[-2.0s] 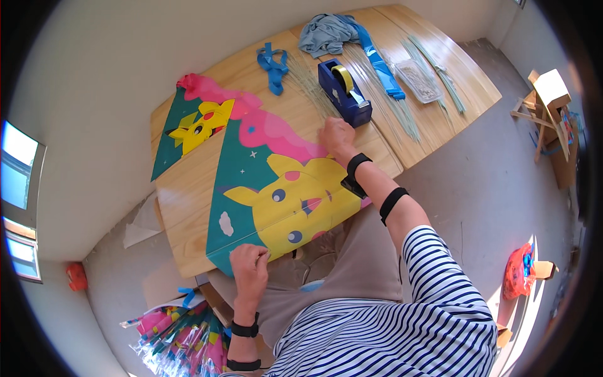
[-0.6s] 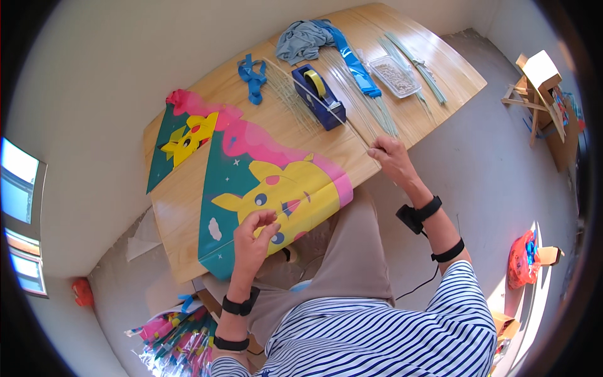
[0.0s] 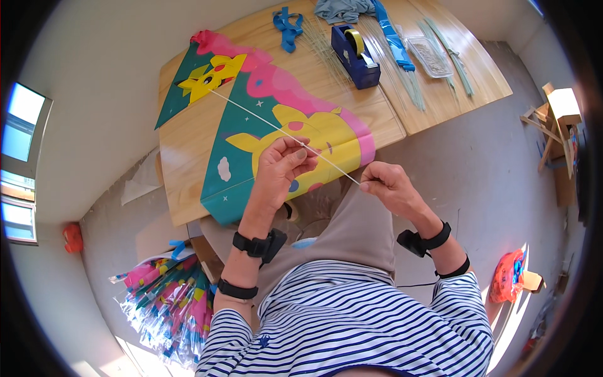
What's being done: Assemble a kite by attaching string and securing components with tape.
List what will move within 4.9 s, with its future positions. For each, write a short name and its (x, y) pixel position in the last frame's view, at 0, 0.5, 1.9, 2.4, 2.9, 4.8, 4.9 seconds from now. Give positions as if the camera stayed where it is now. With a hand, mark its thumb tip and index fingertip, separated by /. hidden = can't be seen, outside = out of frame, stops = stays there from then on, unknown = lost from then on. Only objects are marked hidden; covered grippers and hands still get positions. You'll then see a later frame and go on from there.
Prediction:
thin kite stick: (287, 135) (284, 139) (289, 186) (291, 182) (356, 156) (370, 106) (378, 124)
strip of clear tape: hidden hidden hidden (370, 68) (410, 134) (415, 169) (414, 168)
left hand: (302, 149)/(306, 143) (294, 149)/(297, 148) (273, 170)/(271, 170) (274, 168)/(274, 168) (343, 132)/(342, 133) (359, 84)/(359, 81) (366, 102)/(366, 99)
right hand: (365, 185)/(368, 184) (362, 190)/(365, 188) (372, 63)/(374, 63) (371, 60)/(373, 65) (441, 208)/(438, 210) (441, 250)/(441, 251) (439, 250)/(440, 251)

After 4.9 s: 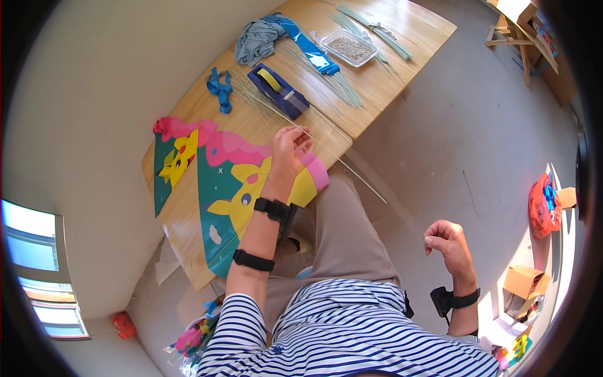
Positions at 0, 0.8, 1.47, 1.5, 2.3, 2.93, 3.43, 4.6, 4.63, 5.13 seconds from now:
thin kite stick: (320, 144) (349, 174) (301, 148) (294, 145) hidden hidden hidden (227, 262) (226, 263) (219, 251)
strip of clear tape: (367, 172) (371, 186) (363, 175) (361, 173) (364, 181) (360, 175) (365, 174) (229, 261) (228, 261) (219, 251)
left hand: (299, 129)/(299, 127) (328, 151)/(330, 152) (291, 137)/(291, 138) (284, 134)/(284, 135) (263, 84)/(260, 84) (290, 106)/(291, 108) (304, 107)/(300, 108) (157, 292)/(152, 290) (159, 295)/(153, 293) (169, 293)/(167, 292)
right hand: (427, 240)/(428, 241) (417, 243)/(418, 242) (421, 241)/(422, 239) (421, 241)/(421, 239) (417, 241)/(417, 239) (414, 239)/(414, 238) (420, 242)/(421, 242) (348, 196)/(345, 191) (342, 195)/(340, 190) (293, 165)/(291, 164)

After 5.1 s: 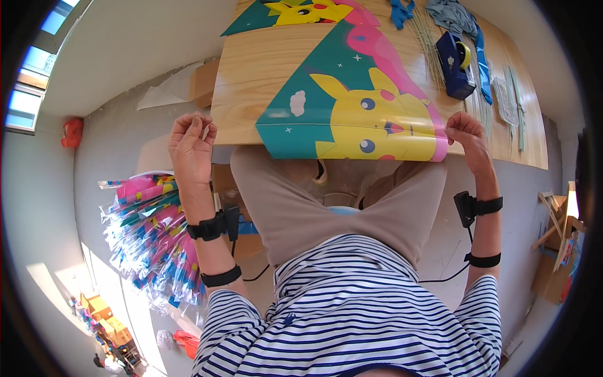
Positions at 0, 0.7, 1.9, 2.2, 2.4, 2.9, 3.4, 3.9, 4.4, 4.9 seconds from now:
thin kite stick: (334, 126) (332, 123) hidden hidden hidden (349, 126) stops
strip of clear tape: (334, 126) (332, 123) (270, 146) (280, 137) (291, 129) (347, 124) (344, 126) stops
left hand: (195, 120)/(191, 118) (206, 113)/(201, 109) (143, 147)/(140, 144) (149, 137)/(146, 132) (157, 129)/(153, 126) (247, 111)/(241, 107) (250, 123)/(243, 118) stops
right hand: (449, 130)/(449, 127) (438, 122)/(437, 120) (371, 138)/(372, 137) (378, 138)/(378, 137) (394, 135)/(394, 134) (441, 134)/(441, 133) (438, 134)/(438, 133) (436, 133)/(435, 133) stops

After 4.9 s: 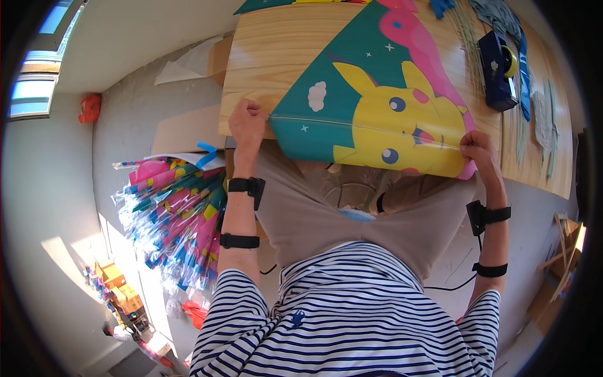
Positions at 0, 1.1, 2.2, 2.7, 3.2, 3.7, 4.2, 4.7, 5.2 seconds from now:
right hand: (464, 148)/(463, 147) (459, 146)/(458, 145) (456, 138)/(455, 138) (459, 142)/(459, 137) (465, 141)/(466, 136) (386, 131)/(373, 123) (384, 138)/(373, 130) (363, 119)/(367, 118) (323, 116)/(333, 110)

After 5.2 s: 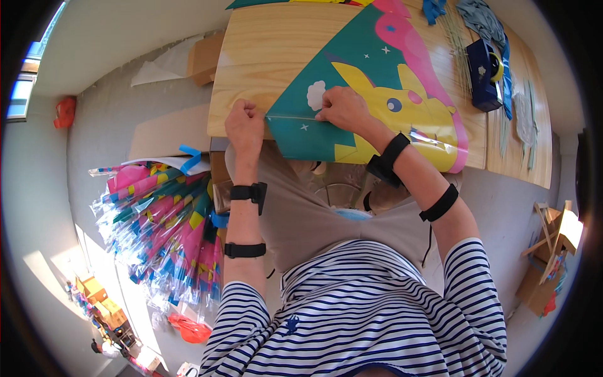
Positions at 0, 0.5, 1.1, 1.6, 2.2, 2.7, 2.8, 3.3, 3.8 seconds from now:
left hand: (260, 112)/(252, 106) (256, 114)/(247, 107) (293, 151)/(288, 141) (315, 178)/(314, 155) (318, 212)/(318, 196) (333, 163)/(319, 126) (333, 165)/(318, 125) (314, 163)/(296, 123) (309, 143)/(304, 117)

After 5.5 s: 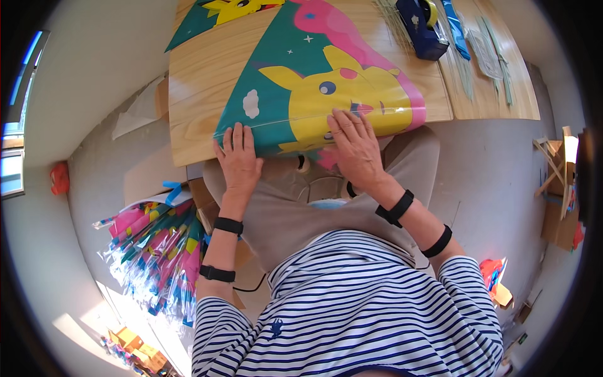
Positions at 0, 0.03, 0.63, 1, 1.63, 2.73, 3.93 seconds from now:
thin kite stick: (317, 116) (317, 116) (317, 116) (317, 116) (317, 116) (317, 116) (332, 120)
strip of clear tape: (315, 116) (315, 116) (315, 116) (315, 116) (315, 116) (315, 116) (332, 120)
left hand: (258, 161)/(247, 128) (258, 160)/(247, 128) (288, 157)/(280, 122) (289, 155)/(291, 122) (289, 157)/(289, 122) (267, 164)/(262, 130) (337, 121)/(338, 117)
right hand: (337, 147)/(340, 120) (320, 150)/(321, 118) (302, 157)/(305, 115) (308, 156)/(309, 115) (340, 149)/(359, 110) (312, 157)/(313, 120) (404, 115)/(406, 110)

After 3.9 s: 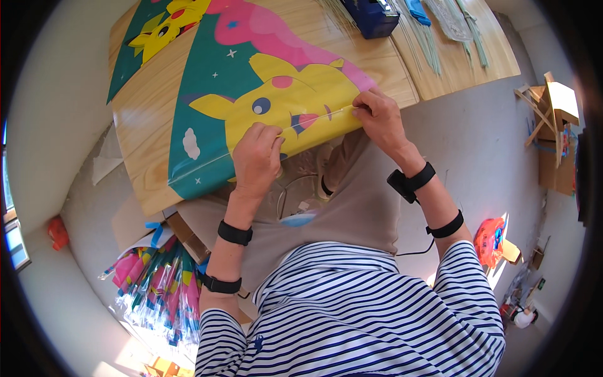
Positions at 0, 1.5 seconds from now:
left hand: (280, 139)/(280, 135) (331, 107)/(337, 100)

